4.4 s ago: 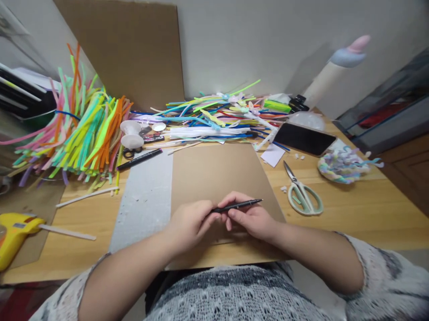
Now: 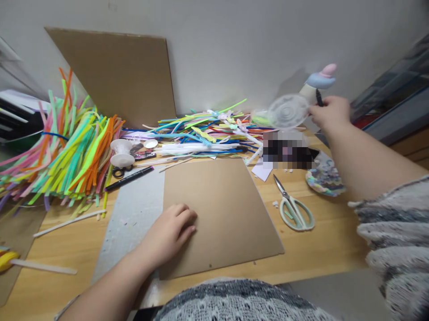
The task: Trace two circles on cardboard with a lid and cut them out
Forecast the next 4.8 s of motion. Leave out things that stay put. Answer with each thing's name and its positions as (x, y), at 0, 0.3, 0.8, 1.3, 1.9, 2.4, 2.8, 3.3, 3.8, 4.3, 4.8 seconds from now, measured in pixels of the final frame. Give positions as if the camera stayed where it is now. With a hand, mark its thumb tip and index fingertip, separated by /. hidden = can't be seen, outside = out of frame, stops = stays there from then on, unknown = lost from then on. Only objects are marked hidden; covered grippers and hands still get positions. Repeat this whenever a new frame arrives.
black marker pen: (320, 99) (260, 148) (240, 189) (231, 186) (212, 231) (214, 228) (234, 201) (230, 202) (244, 192) (241, 193) (240, 193)
clear round plastic lid: (289, 111) (230, 170) (196, 223) (193, 242) (189, 246) (189, 245) (190, 243) stops
left hand: (193, 226)/(197, 222) (193, 220)/(195, 205) (181, 238)/(187, 237) (184, 280)/(190, 267) (180, 278)/(145, 238) (180, 270)/(149, 233) (195, 273)/(164, 226) (201, 261)/(188, 221) (214, 288)/(211, 261) (225, 296)/(203, 247) (223, 293)/(204, 245)
right hand: (307, 105)/(314, 114) (247, 157)/(251, 159) (231, 196)/(230, 181) (230, 207)/(224, 194) (202, 266)/(202, 232) (202, 260)/(204, 227) (224, 211)/(226, 195) (223, 213)/(222, 200) (232, 189)/(235, 186) (230, 190)/(231, 186) (229, 190)/(231, 185)

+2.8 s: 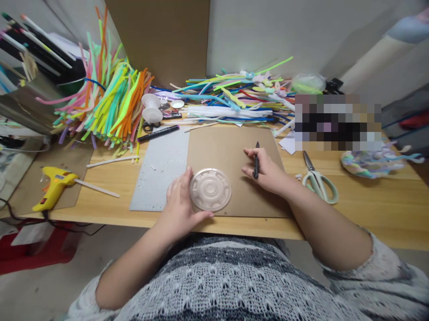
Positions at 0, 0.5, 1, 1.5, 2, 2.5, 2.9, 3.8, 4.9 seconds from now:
black marker pen: (256, 163) (251, 164) (269, 154) (265, 155) (264, 155) (263, 155) (263, 155) (367, 166) (320, 143)
pastel woven pipe-cleaner basket: (371, 161) (371, 161) (371, 161) (371, 161) (371, 161) (371, 161) (371, 161) (362, 151) (240, 148)
left hand: (211, 213)/(190, 168) (217, 205)/(211, 169) (226, 227)/(227, 205) (235, 234)/(221, 195) (233, 231)/(221, 194) (233, 231)/(220, 194) (232, 229)/(220, 195) (229, 227)/(223, 197) (245, 207)/(239, 113)
right hand: (243, 171)/(248, 157) (242, 173)/(243, 161) (257, 149)/(259, 149) (254, 151)/(255, 148) (254, 151)/(255, 147) (252, 151)/(254, 147) (252, 151)/(254, 147) (357, 161)/(372, 160) (273, 138)/(283, 143)

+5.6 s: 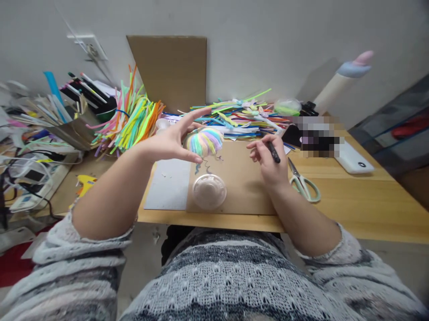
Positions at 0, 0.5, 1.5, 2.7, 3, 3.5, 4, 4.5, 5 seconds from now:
black marker pen: (273, 152) (261, 161) (261, 162) (340, 184) (239, 169) (216, 152) (209, 197) (223, 184) (224, 178)
pastel woven pipe-cleaner basket: (204, 143) (205, 143) (233, 173) (337, 170) stops
left hand: (201, 165)/(215, 111) (203, 166)/(215, 108) (223, 155)/(241, 163) (192, 201)/(194, 192) (216, 210)/(216, 192) (220, 215)/(217, 193) (200, 199)/(194, 199) (188, 203)/(184, 212) (201, 206)/(205, 212)
right hand: (259, 143)/(262, 144) (249, 154)/(251, 154) (243, 163)/(248, 159) (335, 170)/(304, 163) (236, 165)/(231, 167) (211, 156)/(210, 161) (206, 197)/(217, 206) (220, 188)/(220, 194) (216, 183)/(216, 183)

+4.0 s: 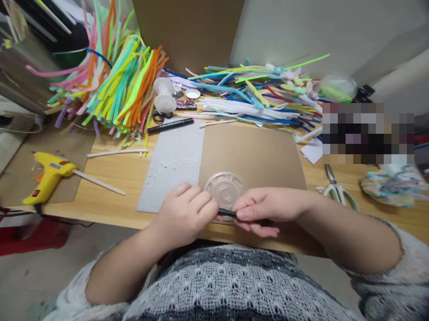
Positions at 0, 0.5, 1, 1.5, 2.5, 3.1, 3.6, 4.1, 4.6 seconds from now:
black marker pen: (236, 215) (262, 200) (271, 197) (259, 213) (268, 215) (255, 198) stops
left hand: (221, 215)/(211, 212) (203, 220)/(195, 228) (226, 229)/(227, 235) (230, 237)/(227, 246) (246, 271)/(247, 266) (228, 232)/(230, 205) (230, 233)/(231, 204) (238, 227)/(232, 200) (238, 226)/(233, 199)
right hand: (236, 218)/(252, 234) (259, 209)/(254, 214) (257, 202)/(256, 202) (243, 226)/(240, 224) (250, 206)/(254, 203) (241, 206)/(240, 188) (244, 198)/(240, 186) (244, 198)/(237, 182) (243, 198)/(237, 182)

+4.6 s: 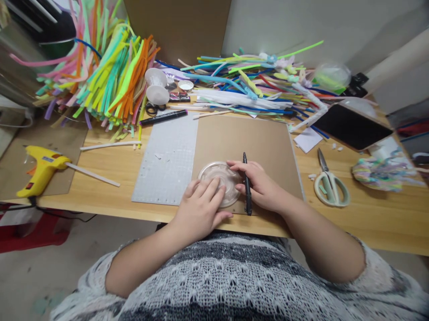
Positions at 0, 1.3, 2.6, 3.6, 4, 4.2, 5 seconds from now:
black marker pen: (247, 184) (207, 158) (211, 151) (271, 186) (260, 212) (251, 210) (268, 176)
left hand: (231, 213)/(226, 188) (232, 216)/(227, 188) (232, 215)/(224, 189) (222, 206)/(226, 188) (220, 198)/(225, 191) (222, 196)/(223, 194) (223, 195)/(223, 192)
right hand: (235, 186)/(229, 171) (198, 169)/(198, 171) (203, 163)/(202, 164) (254, 186)/(256, 191) (244, 212)/(246, 216) (236, 214)/(238, 217) (252, 180)/(254, 182)

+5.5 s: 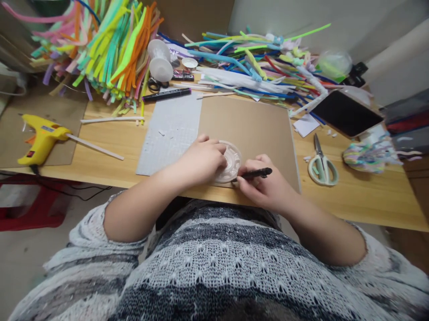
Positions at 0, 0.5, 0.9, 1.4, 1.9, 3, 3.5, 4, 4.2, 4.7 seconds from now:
black marker pen: (253, 174) (230, 174) (242, 178) (229, 178) (242, 174) (306, 132) (213, 143) (205, 156) (205, 155) (208, 151)
left hand: (221, 166)/(221, 170) (216, 166)/(215, 169) (214, 165)/(216, 171) (213, 167)/(215, 170) (212, 166)/(214, 172) (235, 184)/(224, 173) (241, 197)/(232, 168) (234, 190)/(233, 171) stops
right hand: (239, 180)/(240, 182) (217, 180)/(218, 182) (227, 182)/(229, 186) (215, 182)/(217, 184) (228, 180)/(230, 182) (265, 140)/(266, 139) (201, 157)/(207, 158) (201, 169)/(204, 172) (199, 168)/(203, 170) (200, 162)/(203, 163)

